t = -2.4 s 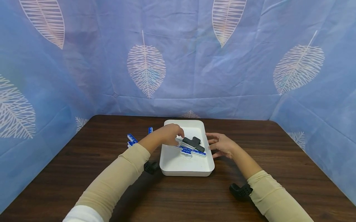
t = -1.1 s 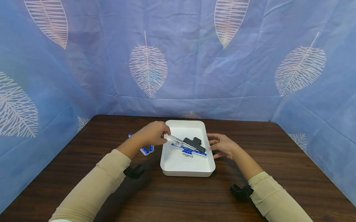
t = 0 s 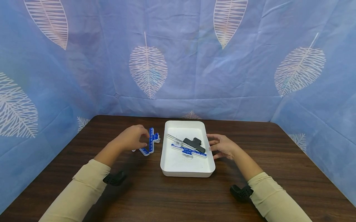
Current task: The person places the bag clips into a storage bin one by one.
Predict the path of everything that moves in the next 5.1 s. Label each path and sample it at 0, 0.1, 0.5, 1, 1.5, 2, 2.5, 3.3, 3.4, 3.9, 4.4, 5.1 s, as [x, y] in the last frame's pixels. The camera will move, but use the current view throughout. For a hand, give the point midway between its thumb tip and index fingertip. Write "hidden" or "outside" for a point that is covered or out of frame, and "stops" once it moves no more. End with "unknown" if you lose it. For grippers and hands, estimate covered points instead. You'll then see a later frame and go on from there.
blue and white bag clip: [140, 147] [140, 147] [140, 147] [139, 145] [139, 147] [138, 150] [138, 148] [141, 145] [142, 145] [147, 142] [156, 141] [166, 140]
left hand: [152, 142] [150, 142] [144, 145] [142, 147] [143, 149] [143, 152] [143, 151] [145, 147] [146, 147] [152, 145] [160, 143] [170, 143]

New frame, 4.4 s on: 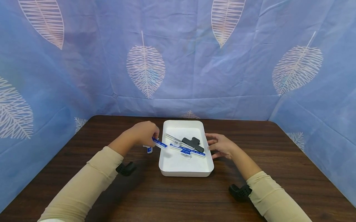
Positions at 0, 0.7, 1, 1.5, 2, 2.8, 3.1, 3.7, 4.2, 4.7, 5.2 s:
blue and white bag clip: [154, 141] [164, 140] [169, 141] [177, 145] [184, 150] [181, 157] [176, 160] stops
left hand: [158, 143] [168, 143] [173, 143] [181, 146] [188, 152] [184, 158] [181, 161] [181, 158] [177, 154] [171, 148] [164, 144]

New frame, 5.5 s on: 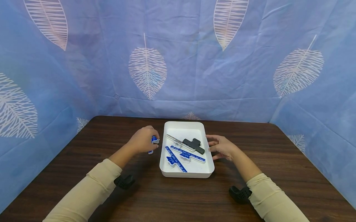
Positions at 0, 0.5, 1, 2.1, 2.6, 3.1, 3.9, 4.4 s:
left hand: [162, 143] [159, 143] [159, 141] [157, 144] [155, 144] [154, 145] [158, 143] [161, 141]

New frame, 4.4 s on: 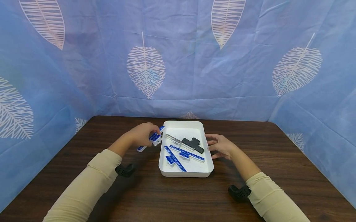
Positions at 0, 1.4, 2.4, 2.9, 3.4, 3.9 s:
blue and white bag clip: [152, 139] [169, 135] [174, 137] [177, 136] stops
left hand: [160, 141] [176, 138] [182, 139] [184, 138] [183, 137] [175, 136]

